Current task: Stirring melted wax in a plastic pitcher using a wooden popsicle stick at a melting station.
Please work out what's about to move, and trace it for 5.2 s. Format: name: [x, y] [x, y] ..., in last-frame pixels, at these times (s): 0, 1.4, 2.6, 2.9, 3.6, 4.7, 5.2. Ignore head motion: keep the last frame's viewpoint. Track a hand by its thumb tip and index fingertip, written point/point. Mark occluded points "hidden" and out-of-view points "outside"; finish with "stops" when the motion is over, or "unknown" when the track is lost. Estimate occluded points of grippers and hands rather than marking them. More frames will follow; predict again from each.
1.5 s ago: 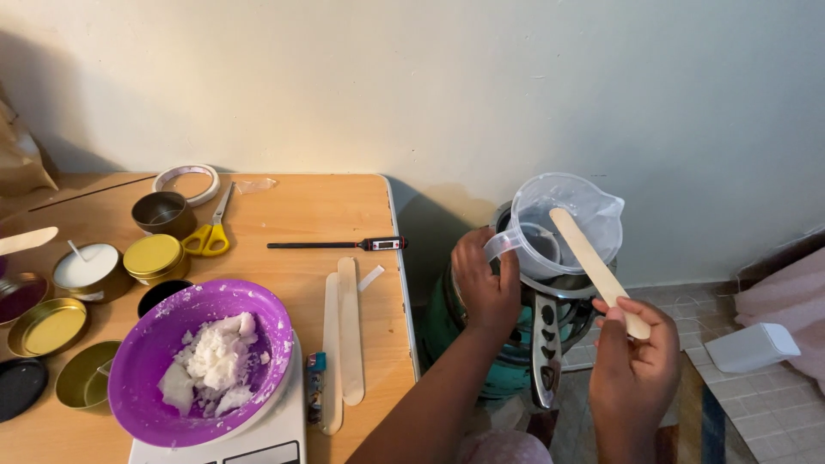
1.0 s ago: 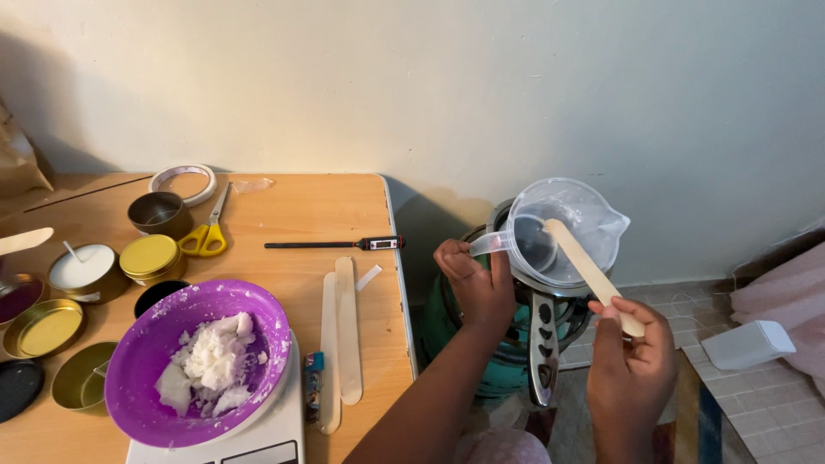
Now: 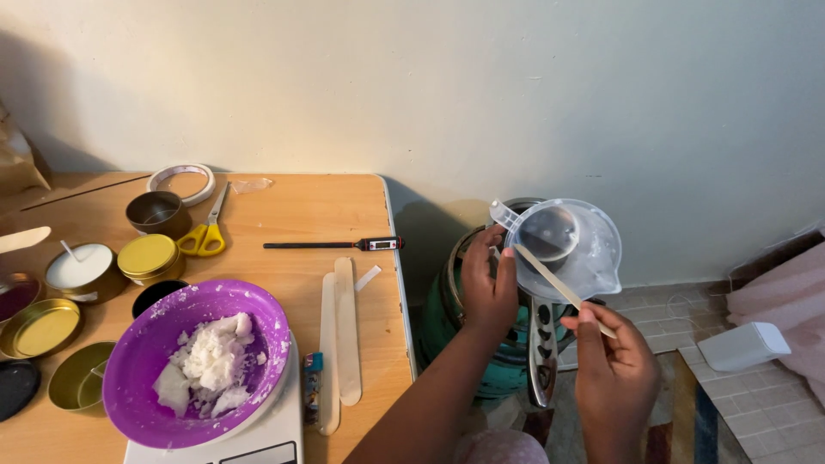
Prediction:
wooden popsicle stick: [565, 290] [583, 274] [571, 269] [563, 270] [548, 258] [549, 254] [550, 263]
right hand: [585, 313]/[581, 304] [581, 298]/[584, 288] [580, 286]/[583, 284] [576, 286]/[577, 286] [575, 276]/[566, 260] [583, 275]/[567, 260] [582, 280]/[566, 273]

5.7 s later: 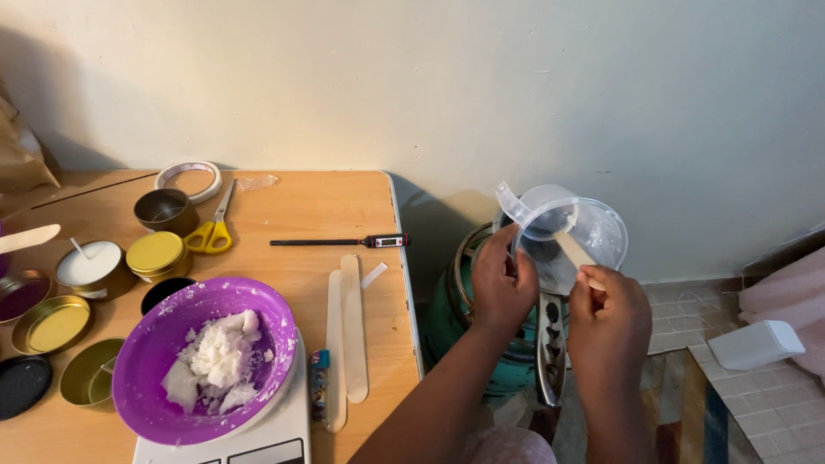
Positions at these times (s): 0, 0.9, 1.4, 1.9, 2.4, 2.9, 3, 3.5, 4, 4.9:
wooden popsicle stick: [579, 259] [558, 255] [566, 248] [559, 258] [567, 264] [586, 251] [579, 257] [581, 260] [565, 261] [568, 250]
right hand: [583, 280]/[584, 269] [587, 268]/[574, 255] [597, 265]/[585, 245] [588, 274]/[573, 262] [577, 291]/[574, 276] [580, 276]/[592, 254] [573, 268]/[588, 252] [587, 270]/[592, 264] [582, 265]/[576, 267] [598, 265]/[581, 245]

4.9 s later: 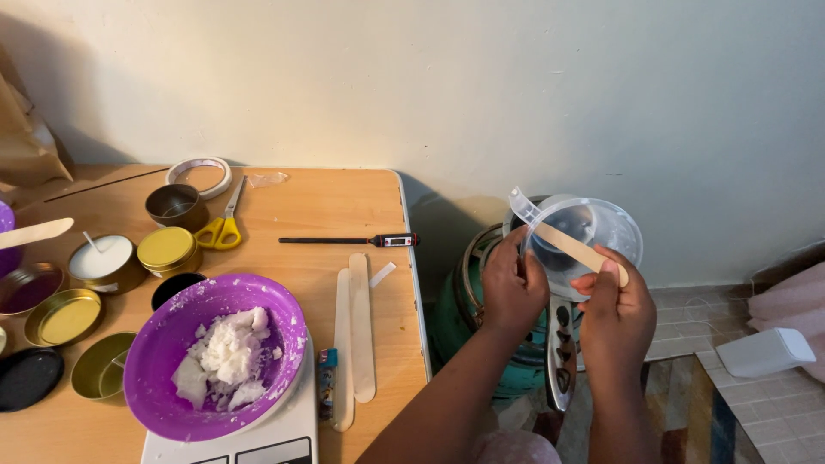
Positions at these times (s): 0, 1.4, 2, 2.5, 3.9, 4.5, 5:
wooden popsicle stick: [580, 253] [584, 251] [580, 261] [581, 263] [617, 273] [599, 284] [580, 293]
left hand: [530, 253]/[527, 229] [526, 252]/[524, 227] [528, 252]/[526, 228] [529, 252]/[530, 228] [532, 254]/[530, 228] [522, 261]/[517, 227] [519, 265]/[507, 217]
right hand: [610, 267]/[593, 247] [616, 259]/[599, 249] [596, 265]/[579, 264] [584, 272]/[580, 269] [627, 306]/[631, 284] [618, 314]/[617, 292] [603, 323]/[595, 301]

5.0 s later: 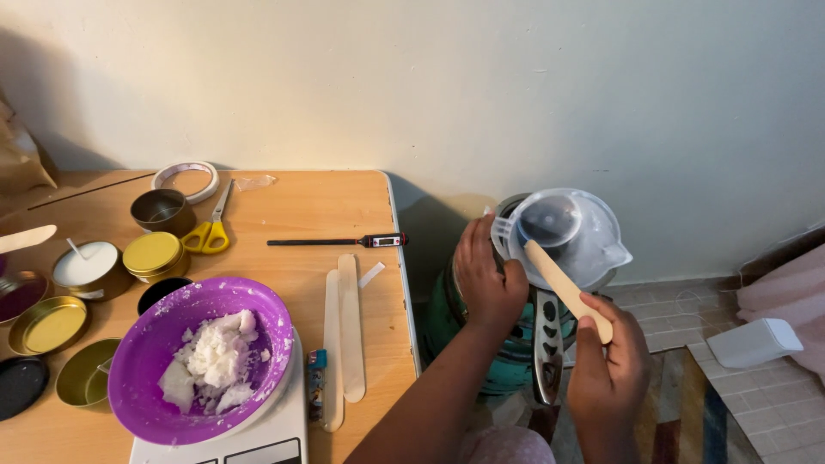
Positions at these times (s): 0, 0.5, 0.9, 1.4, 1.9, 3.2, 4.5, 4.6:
clear plastic pitcher: [563, 238] [544, 227] [547, 228] [551, 232] [564, 239] [556, 235] stops
wooden popsicle stick: [567, 290] [562, 290] [569, 293] [579, 298] [583, 302] [564, 299] [570, 295] [568, 302]
left hand: [507, 263]/[494, 216] [505, 247]/[483, 208] [505, 237]/[480, 206] [490, 233]/[487, 226] [497, 233]/[498, 254] [487, 231]/[492, 270] stops
right hand: [590, 320]/[581, 298] [586, 323]/[577, 302] [595, 326]/[584, 306] [608, 333]/[597, 313] [608, 340]/[598, 318] [568, 338]/[583, 315] [573, 338]/[573, 324] [568, 344]/[574, 327]

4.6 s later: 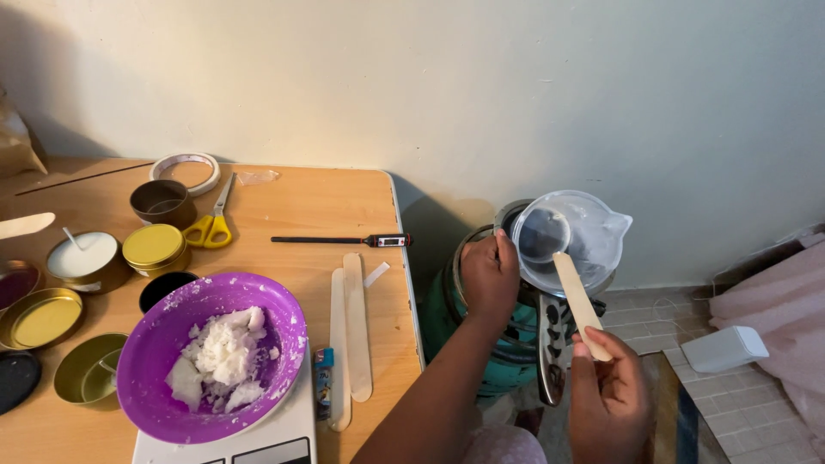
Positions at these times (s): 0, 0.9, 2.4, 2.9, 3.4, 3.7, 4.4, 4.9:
clear plastic pitcher: [565, 241] [586, 250] [595, 250] stops
wooden popsicle stick: [580, 305] [635, 292] [599, 286] [600, 269] [598, 275] [588, 279] [595, 279] [599, 282]
left hand: [501, 233]/[501, 275] [520, 240]/[518, 279] [527, 244]/[523, 280] [527, 244]/[524, 281] [527, 246]/[527, 286] stops
right hand: [580, 346]/[586, 330] [667, 330]/[672, 314] [634, 314]/[627, 299] [640, 289]/[634, 272] [630, 300]/[630, 276] [610, 307]/[604, 284] [626, 303]/[622, 283] [626, 302]/[616, 282]

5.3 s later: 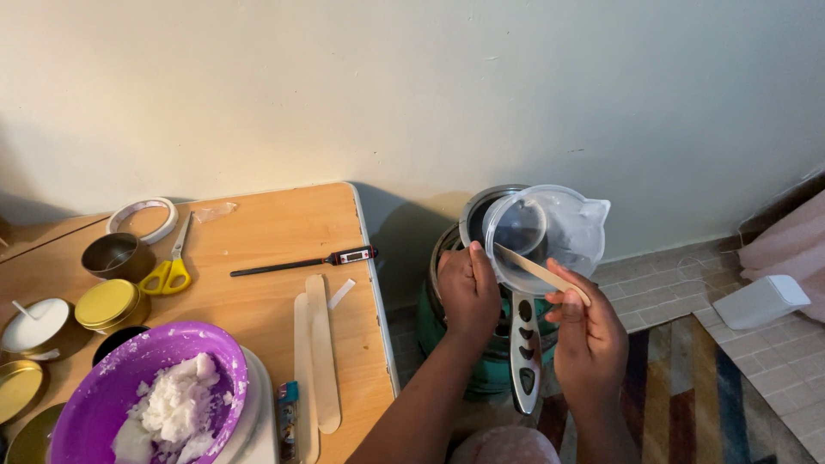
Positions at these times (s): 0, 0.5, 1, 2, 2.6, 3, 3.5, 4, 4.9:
wooden popsicle stick: [543, 273] [540, 271] [547, 275] [558, 268] [553, 248] [555, 247] [559, 271] [559, 252] [560, 251]
right hand: [572, 293]/[555, 269] [567, 296]/[554, 267] [574, 296]/[554, 275] [555, 302]/[554, 276] [563, 298]/[548, 269] [572, 298]/[559, 270] [572, 299]/[563, 273] [575, 292]/[580, 269] [579, 293]/[595, 269]

